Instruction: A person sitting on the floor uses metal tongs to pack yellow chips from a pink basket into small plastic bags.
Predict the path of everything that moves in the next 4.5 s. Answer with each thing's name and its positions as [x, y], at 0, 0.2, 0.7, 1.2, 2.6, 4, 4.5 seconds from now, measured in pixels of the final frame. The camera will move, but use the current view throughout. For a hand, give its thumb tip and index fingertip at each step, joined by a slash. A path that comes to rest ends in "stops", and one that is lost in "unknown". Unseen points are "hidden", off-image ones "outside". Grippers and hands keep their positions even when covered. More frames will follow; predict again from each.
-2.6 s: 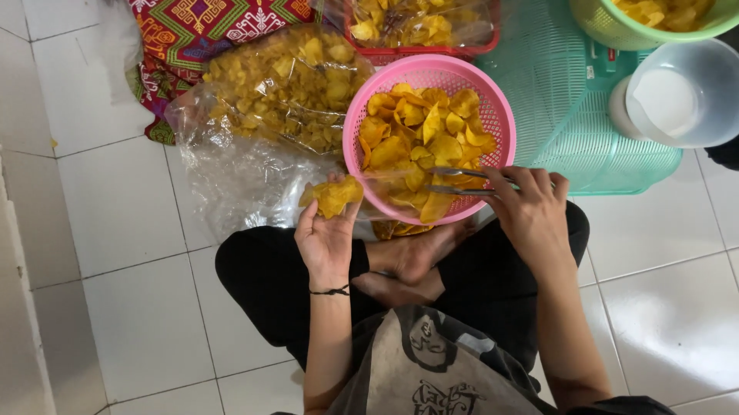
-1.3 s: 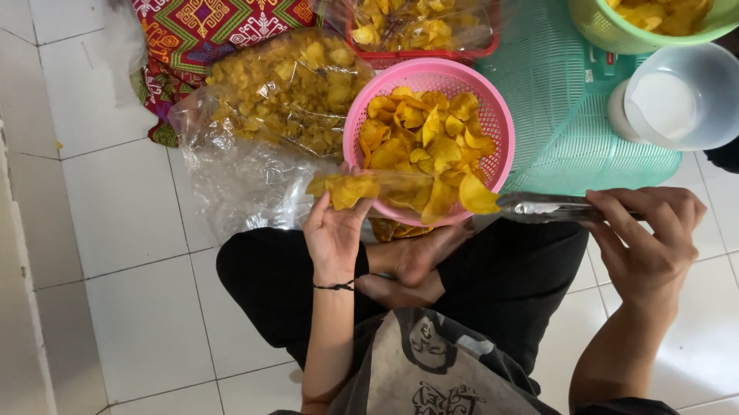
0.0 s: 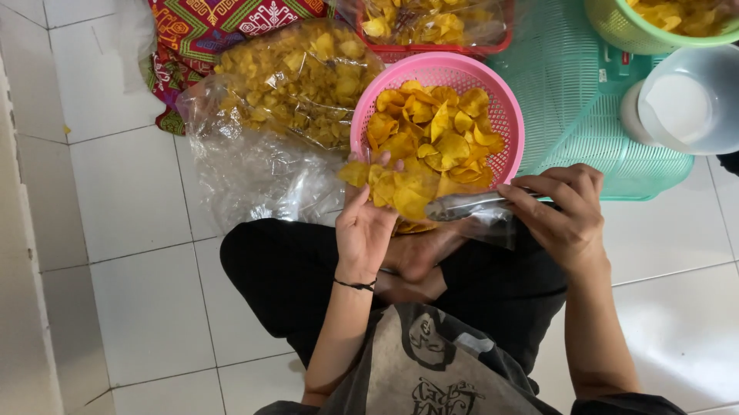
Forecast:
metal tongs: [485, 203] [479, 201] [514, 178] [463, 163] [461, 166] [497, 210] [516, 205]
small clear plastic bag of chips: [402, 194] [402, 194] [360, 192] [353, 197] [354, 201] [390, 194] [388, 194]
yellow chip: hidden hidden hidden [456, 148] [452, 149] [439, 203] [444, 207]
left hand: [369, 189]/[359, 150] [364, 190]/[360, 152] [314, 194]/[312, 170] [303, 195]/[306, 176] [305, 199]/[307, 179] [344, 191]/[356, 174] [341, 190]/[354, 169]
right hand: [504, 201]/[504, 184] [505, 206]/[503, 180] [530, 196]/[541, 166] [478, 175]/[477, 155] [476, 182]/[478, 161] [517, 213]/[522, 193] [538, 212]/[543, 191]

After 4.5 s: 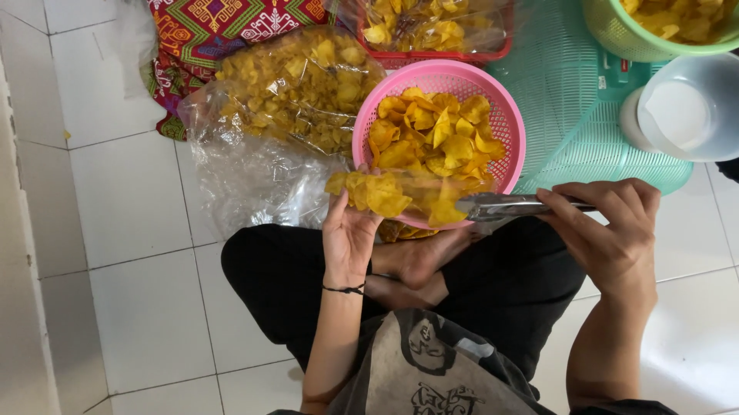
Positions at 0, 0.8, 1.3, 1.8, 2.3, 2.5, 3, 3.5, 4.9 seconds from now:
metal tongs: [517, 206] [483, 201] [540, 202] [539, 176] [520, 178] [513, 170] [502, 165] [522, 165] [517, 153]
small clear plastic bag of chips: [390, 195] [398, 199] [381, 198] [377, 197] [367, 196] stops
yellow chip: [446, 207] [406, 205] hidden hidden hidden hidden hidden hidden hidden
left hand: [343, 191]/[356, 169] [356, 194]/[360, 177] [330, 199]/[345, 178] [333, 195]/[330, 177] [319, 193]/[317, 178] [315, 195]/[313, 181] [317, 195]/[315, 180] stops
right hand: [540, 213]/[545, 192] [506, 205]/[508, 184] [536, 225]/[559, 186] [543, 212]/[537, 188] [515, 197]/[546, 165] [514, 188]/[535, 159] [496, 182]/[517, 156] [525, 185]/[541, 157] [519, 166]/[535, 145]

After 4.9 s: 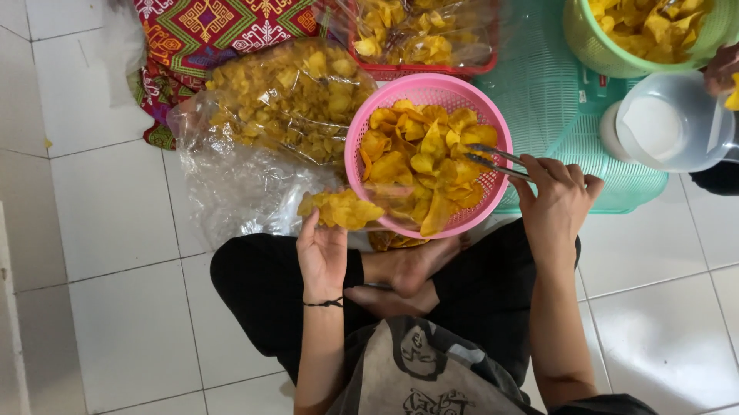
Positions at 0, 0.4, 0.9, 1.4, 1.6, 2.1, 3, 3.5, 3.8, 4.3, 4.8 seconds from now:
metal tongs: [506, 164] [507, 158] [487, 187] [492, 183] [474, 190] [485, 180] [485, 180] [488, 184] [487, 203] [470, 177] [473, 185]
right hand: [508, 176]/[523, 156] [502, 176]/[527, 149] [486, 205]/[505, 179] [491, 201]/[512, 174] [475, 209]/[490, 183] [490, 190]/[499, 177] [488, 195]/[502, 178] [487, 201]/[505, 176] [487, 226]/[506, 198] [482, 188]/[482, 172] [483, 197]/[488, 176]

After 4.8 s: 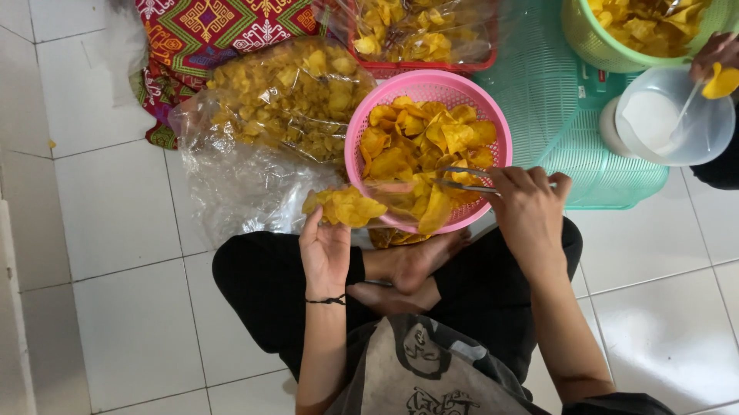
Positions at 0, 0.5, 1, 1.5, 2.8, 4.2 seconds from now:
metal tongs: [476, 181] [474, 186] [481, 183] [472, 184] [546, 206] [472, 208]
small clear plastic bag of chips: [365, 207] [362, 207] [365, 209] [362, 208] [371, 200] [392, 202]
left hand: [318, 201]/[318, 195] [316, 202]/[316, 195] [319, 201]/[318, 193] [317, 207]/[317, 197] [324, 204]/[334, 190] [355, 201]/[351, 176]
right hand: [486, 193]/[491, 173] [487, 199]/[491, 180] [494, 194]/[498, 173] [483, 190]/[492, 179] [566, 222]/[585, 203] [496, 205]/[494, 188]

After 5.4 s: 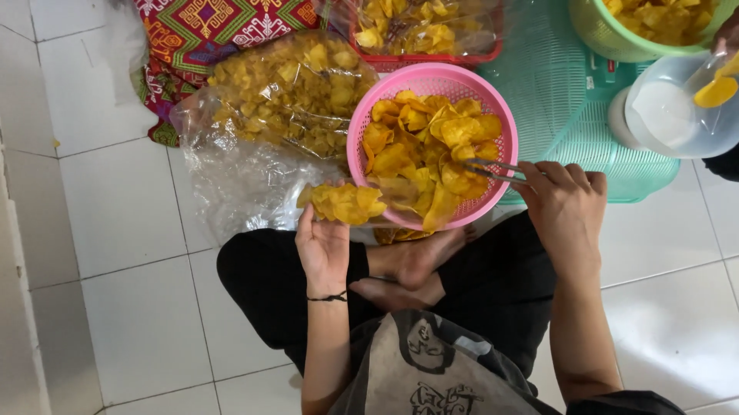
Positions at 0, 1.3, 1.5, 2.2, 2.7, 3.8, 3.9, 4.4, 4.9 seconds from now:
metal tongs: [499, 171] [489, 182] [485, 189] [486, 182] [466, 184] [512, 173] [512, 167] [516, 171] [545, 210]
left hand: [310, 206]/[319, 183] [299, 200]/[305, 187] [303, 200]/[310, 188] [304, 200]/[310, 189] [304, 200]/[311, 190] [311, 203]/[325, 182] [312, 203]/[328, 184] [314, 205]/[330, 183] [322, 199]/[338, 184]
right hand: [518, 182]/[525, 161] [485, 200]/[509, 179] [479, 204]/[499, 187] [482, 200]/[505, 174] [469, 199]/[480, 177] [522, 195]/[538, 167] [527, 187]/[541, 161] [536, 185]/[545, 165] [563, 218]/[581, 198]

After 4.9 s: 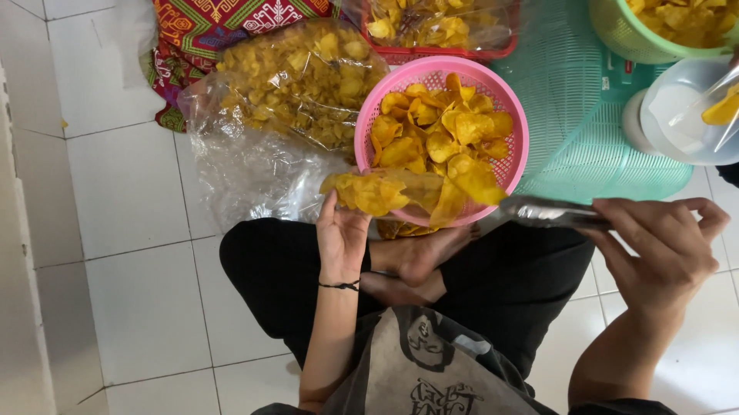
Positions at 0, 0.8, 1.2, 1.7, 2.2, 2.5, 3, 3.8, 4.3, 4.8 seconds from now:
metal tongs: [560, 213] [513, 213] [506, 210] [484, 207] [544, 181] [496, 175] [465, 174] [479, 181] [461, 182] [498, 174]
small clear plastic bag of chips: [383, 193] [394, 195] [398, 197] [403, 199] [373, 194] [372, 197] [368, 196] [366, 196] stops
yellow chip: [477, 182] [441, 208] [435, 202] [414, 203] hidden hidden hidden hidden hidden hidden
left hand: [332, 191]/[349, 177] [341, 189]/[350, 176] [344, 189]/[355, 178] [356, 188]/[367, 167] [323, 193]/[338, 177] [321, 192]/[329, 183] [319, 190]/[325, 182] [316, 192]/[323, 185] stops
right hand: [578, 222]/[600, 202] [542, 209]/[547, 200] [531, 205]/[540, 201] [512, 200]/[516, 194] [553, 201]/[582, 173] [501, 191]/[517, 165] [471, 186]/[472, 161] [482, 196]/[492, 169] [469, 194]/[471, 176] [500, 190]/[515, 170]

